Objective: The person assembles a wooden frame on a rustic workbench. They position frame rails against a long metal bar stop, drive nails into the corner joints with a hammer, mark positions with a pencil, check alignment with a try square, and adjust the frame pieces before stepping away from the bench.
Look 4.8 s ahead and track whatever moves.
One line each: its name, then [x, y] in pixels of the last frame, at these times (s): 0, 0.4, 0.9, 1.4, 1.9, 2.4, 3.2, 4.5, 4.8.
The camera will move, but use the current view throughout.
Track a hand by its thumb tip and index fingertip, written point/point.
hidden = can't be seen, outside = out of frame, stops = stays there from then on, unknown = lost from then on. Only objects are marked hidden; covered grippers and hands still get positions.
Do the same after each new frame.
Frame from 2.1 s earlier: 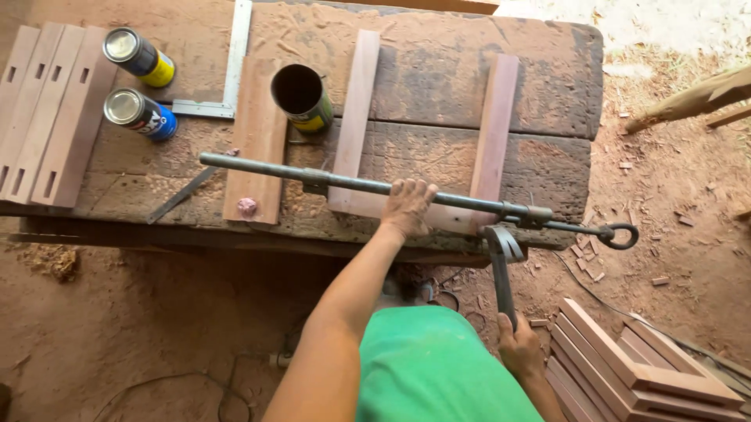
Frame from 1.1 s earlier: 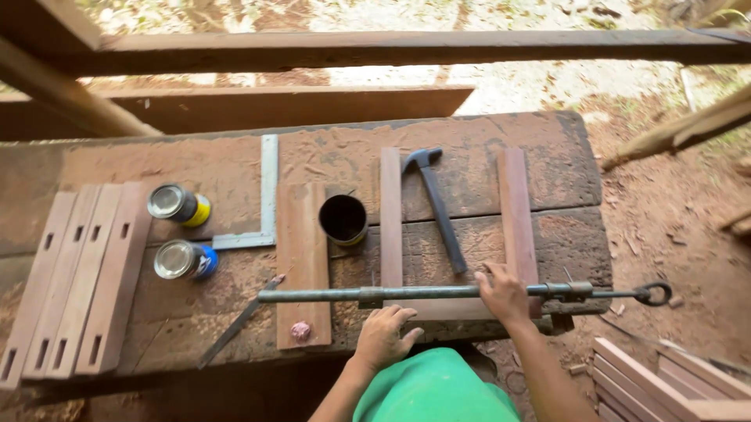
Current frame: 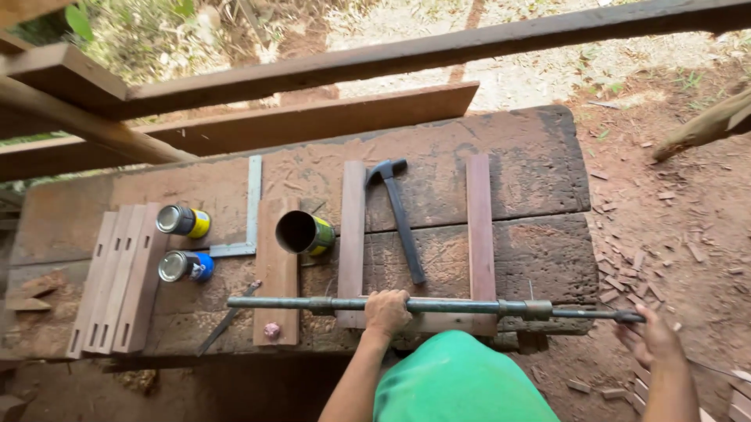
black claw hammer: [400, 217] [400, 217] [400, 217] [400, 217] [400, 217] [400, 217] [400, 217] [391, 210] [386, 209]
long metal bar clamp: [437, 305] [427, 304] [441, 198] [559, 144] [545, 170] [495, 196] stops
small metal nail punch: hidden hidden hidden hidden hidden hidden hidden [271, 375] [270, 347]
left hand: [406, 301]/[402, 303] [422, 295]/[416, 298] [480, 253]/[481, 229] [351, 379]/[343, 376] outside [294, 382]/[295, 374] [235, 318]/[239, 309] [275, 387]/[275, 376] [272, 355]/[279, 344]
right hand: [642, 308]/[634, 309] [628, 291]/[641, 290] [543, 304]/[546, 290] [559, 211]/[564, 219] [544, 215]/[558, 206] [495, 309]/[501, 302] [353, 415]/[360, 402] [396, 273]/[404, 247] [376, 256]/[386, 257]

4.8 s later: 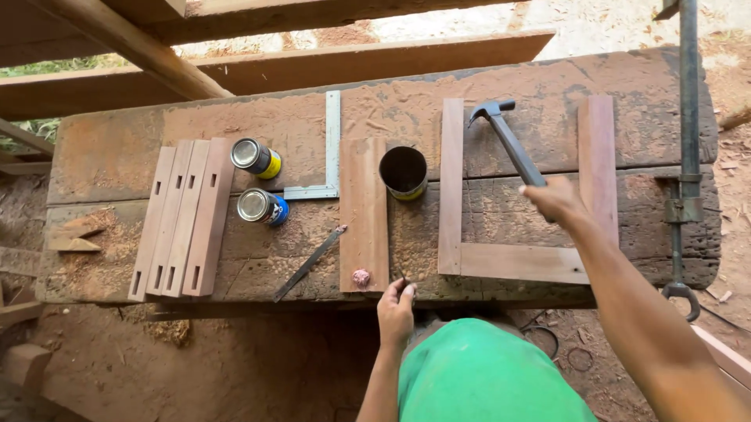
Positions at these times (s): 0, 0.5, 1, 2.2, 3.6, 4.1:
black claw hammer: [516, 154] [513, 319] [511, 320] [521, 313] [493, 295] [529, 318]
small metal nail punch: [402, 282] [430, 248] [440, 254] [447, 239] hidden hidden
left hand: [409, 290]/[410, 281] [434, 261]/[425, 236] [441, 259]/[447, 251] [448, 239]/[451, 234] [448, 249]/[454, 234] [450, 234]/[453, 227]
right hand: [524, 198]/[530, 200] [510, 356]/[519, 359] [507, 360]/[517, 355] [515, 342]/[513, 331] [498, 335]/[503, 332] [528, 349]/[531, 347]

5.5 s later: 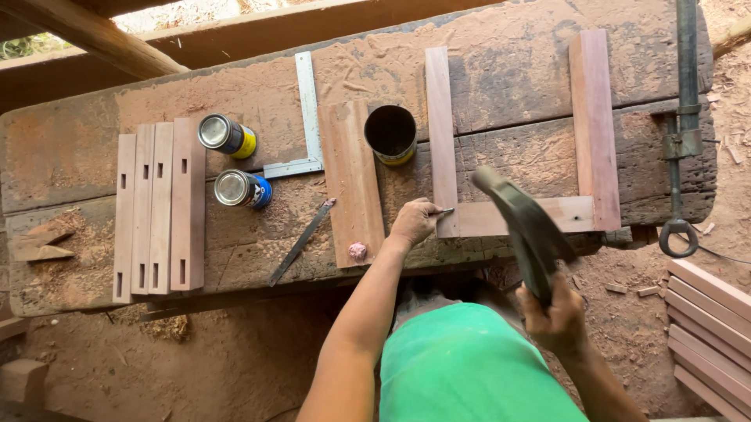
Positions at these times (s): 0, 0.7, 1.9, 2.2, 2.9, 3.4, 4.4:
black claw hammer: [534, 256] [526, 269] [529, 273] [527, 273] [528, 275] [525, 268] [545, 296]
small metal nail punch: [442, 212] [412, 188] [435, 207] [440, 208] [447, 215] [454, 224] [425, 214]
left hand: [436, 214]/[441, 210] [419, 193]/[420, 190] [435, 216]/[438, 209] [445, 217]/[443, 211] [453, 217]/[451, 213] [455, 224]/[458, 218] [432, 216]/[430, 206]
right hand: [522, 289]/[523, 278] [526, 300]/[528, 296] [515, 302]/[525, 289] [514, 301]/[524, 288] [516, 300]/[525, 289] [520, 297]/[527, 286] [542, 319]/[542, 313]

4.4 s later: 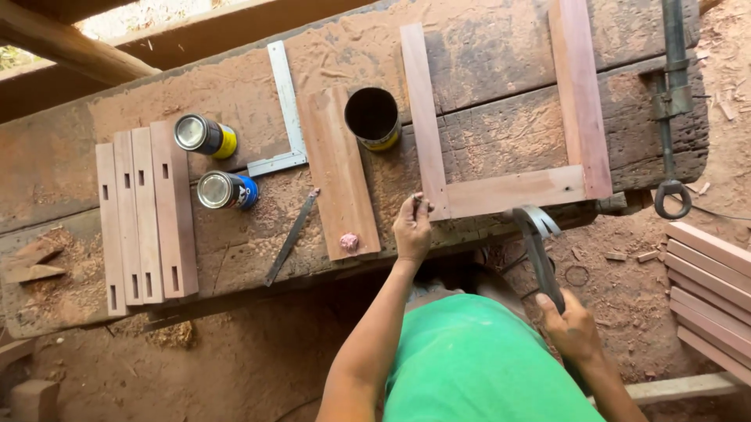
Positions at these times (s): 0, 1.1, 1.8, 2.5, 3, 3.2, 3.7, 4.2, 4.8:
black claw hammer: [546, 274] [673, 257] [691, 247] [681, 222] [654, 203] [672, 217] [686, 237] [694, 217] [680, 210]
small metal nail punch: [418, 202] [588, 149] [591, 148] hidden hidden hidden hidden hidden hidden
left hand: [425, 203]/[422, 193] [594, 155]/[588, 150] [598, 152]/[593, 147] [606, 154]/[608, 151] [599, 159]/[600, 155] [590, 157]/[594, 149] stops
right hand: [544, 298]/[543, 292] [681, 289]/[673, 281] [703, 282]/[697, 274] [691, 253]/[683, 242] [664, 236]/[671, 229] [679, 235]/[678, 235] [695, 265]/[684, 261] [702, 247]/[692, 236] [685, 241]/[680, 237]

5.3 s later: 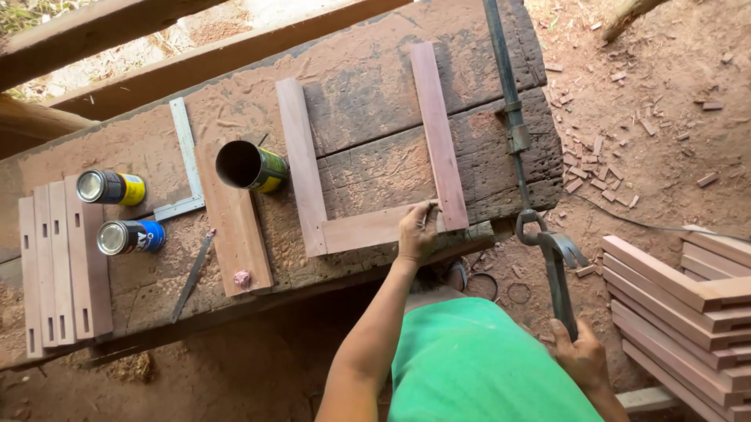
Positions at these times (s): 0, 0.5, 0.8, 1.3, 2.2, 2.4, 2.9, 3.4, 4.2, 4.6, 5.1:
black claw hammer: [560, 293] [553, 282] [555, 285] [535, 277] [511, 272] [535, 282] [536, 280] [532, 265] [534, 275] [530, 281] [510, 233]
small metal nail punch: [429, 209] [436, 214] [436, 214] [444, 218] [439, 213] [436, 217] [441, 214] [414, 216] [371, 218] [334, 306] [292, 318]
left hand: [436, 209]/[435, 203] [442, 217]/[442, 211] [442, 216]/[443, 211] [445, 219]/[446, 213] [439, 217]/[438, 213] [438, 217]/[438, 213] [444, 219]/[443, 212] [448, 221]/[449, 216] [373, 219]/[379, 212] [342, 307]/[341, 299] [301, 328]/[296, 323]
right hand: [555, 326]/[557, 330] [550, 316]/[550, 323] [553, 318]/[551, 317] [537, 310]/[538, 302] [520, 301]/[521, 293] [540, 311]/[543, 305] [541, 315]/[544, 308] [538, 308]/[540, 289] [540, 300]/[543, 299] [531, 302]/[530, 309] [506, 252]/[509, 249]

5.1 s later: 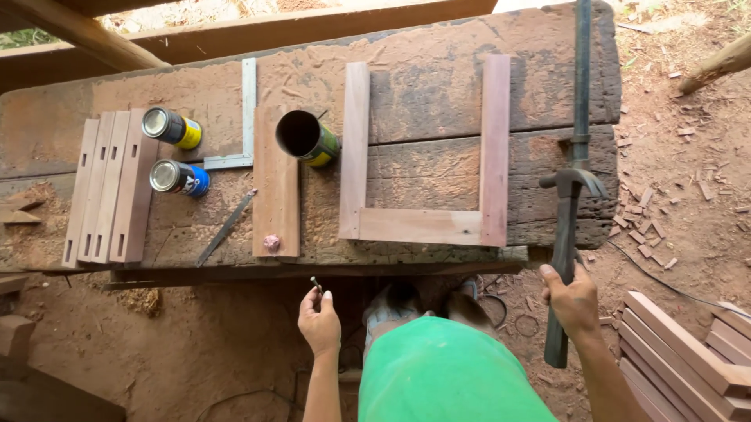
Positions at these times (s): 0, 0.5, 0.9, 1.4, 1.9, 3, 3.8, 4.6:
black claw hammer: [563, 252] [455, 260] [407, 262] [408, 258] [391, 108] [423, 105] stops
small metal nail punch: [316, 285] [243, 259] [256, 225] [272, 227] [282, 213] stops
thin metal putty blade: [227, 227] [227, 227] [227, 227] [227, 227] [234, 227] [478, 256] [491, 260] [504, 258]
left hand: [326, 296]/[321, 290] [235, 259]/[235, 256] [235, 231]/[238, 226] [252, 228]/[255, 223] [232, 238]/[229, 230] [378, 245]/[387, 218] [402, 271]/[412, 230] [408, 272]/[417, 232]
right hand: [546, 272]/[548, 270] [454, 294]/[457, 303] [412, 303]/[423, 304] [414, 279]/[415, 284] [406, 165]/[423, 132] [490, 272]/[499, 268] [483, 272]/[489, 263] [496, 268]/[498, 264]

